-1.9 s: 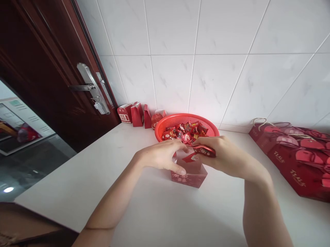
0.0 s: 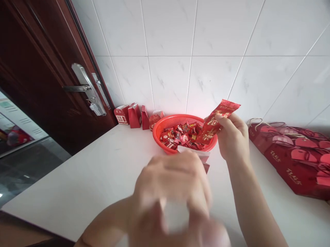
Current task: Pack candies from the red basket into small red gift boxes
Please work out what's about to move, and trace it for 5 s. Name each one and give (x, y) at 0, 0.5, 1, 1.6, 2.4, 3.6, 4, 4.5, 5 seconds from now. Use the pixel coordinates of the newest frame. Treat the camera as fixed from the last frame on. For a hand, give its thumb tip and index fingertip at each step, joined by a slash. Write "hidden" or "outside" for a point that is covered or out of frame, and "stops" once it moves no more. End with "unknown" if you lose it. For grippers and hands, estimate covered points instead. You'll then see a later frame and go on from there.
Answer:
red floral gift box with gold characters: (199, 158) (199, 158) (199, 158) (199, 158) (199, 158) (199, 158) (192, 171) (197, 174) (199, 177)
long red snack packet with gold lettering: (217, 122) (220, 123) (224, 124) (203, 124) (202, 127) (197, 130) (208, 139) (208, 152) (199, 168)
right hand: (216, 114)/(212, 116) (218, 115)/(217, 116) (222, 114)/(221, 112) (218, 117)/(222, 109) (220, 122)/(213, 116) (207, 128)/(207, 122) (215, 134)/(213, 132) (215, 147)/(211, 147) (207, 164)/(207, 173)

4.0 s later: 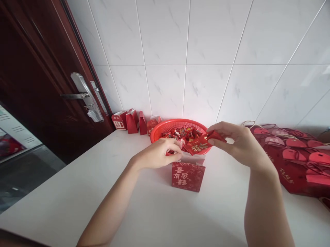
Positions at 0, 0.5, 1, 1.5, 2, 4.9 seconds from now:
red floral gift box with gold characters: (188, 174) (192, 177) (194, 180) (194, 181) hidden (206, 184)
long red snack packet with gold lettering: (202, 143) (203, 156) (195, 171) (192, 173) (190, 174) hidden
left hand: (184, 156)/(183, 162) (187, 181)/(194, 166) (187, 184)/(190, 173) (186, 184)/(188, 173) unknown
right hand: (208, 138)/(206, 136) (209, 150)/(205, 151) (202, 167)/(203, 176) (198, 167)/(195, 175) (193, 174)/(189, 179) unknown

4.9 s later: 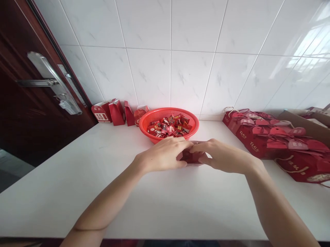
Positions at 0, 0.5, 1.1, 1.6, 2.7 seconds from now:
red floral gift box with gold characters: (193, 155) (194, 163) stops
left hand: (188, 162)/(194, 155) (182, 151)/(193, 143) (187, 152)/(192, 144) (187, 143)/(191, 128) (187, 146)/(187, 138)

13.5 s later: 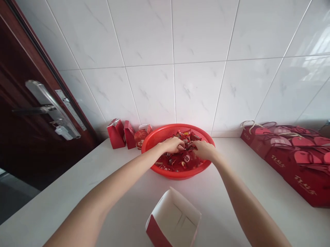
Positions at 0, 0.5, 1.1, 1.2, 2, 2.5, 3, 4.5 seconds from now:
pale pink wrapped candy: hidden (177, 137) (180, 154) stops
red candy with black and white print: hidden hidden hidden hidden (186, 137) (188, 135) (199, 135) (201, 136)
left hand: (178, 151)/(183, 151) (173, 139)/(174, 130) (181, 163)/(185, 151) (180, 154)/(184, 149) (180, 139)/(184, 138) (187, 140)/(188, 132) (174, 145)/(172, 143) (180, 139)/(185, 135)
right hand: (195, 151)/(192, 150) (197, 160)/(189, 155) (195, 160)/(189, 151) (196, 161)/(188, 148) (186, 136)/(186, 135) (188, 135)/(192, 134) (199, 129)/(201, 131) (201, 123)/(198, 130)

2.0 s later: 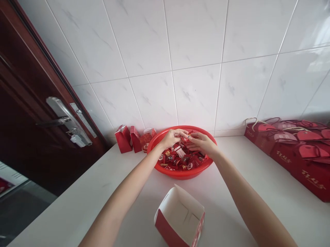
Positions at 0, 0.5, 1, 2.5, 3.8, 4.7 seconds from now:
red candy with black and white print: (188, 138) (190, 136) (200, 135) (202, 136) (201, 139) (199, 140)
red and gold wrapped candy: hidden hidden hidden (187, 139) (193, 137) (191, 138)
left hand: (183, 141)/(186, 139) (189, 140)/(189, 133) (177, 146)/(175, 144) (183, 140)/(187, 136) (174, 156)/(178, 154) (176, 162)/(175, 158)
right hand: (187, 137)/(187, 136) (189, 135)/(193, 135) (199, 129)/(202, 131) (201, 123)/(199, 130) (195, 128)/(196, 132) (195, 136)/(194, 134)

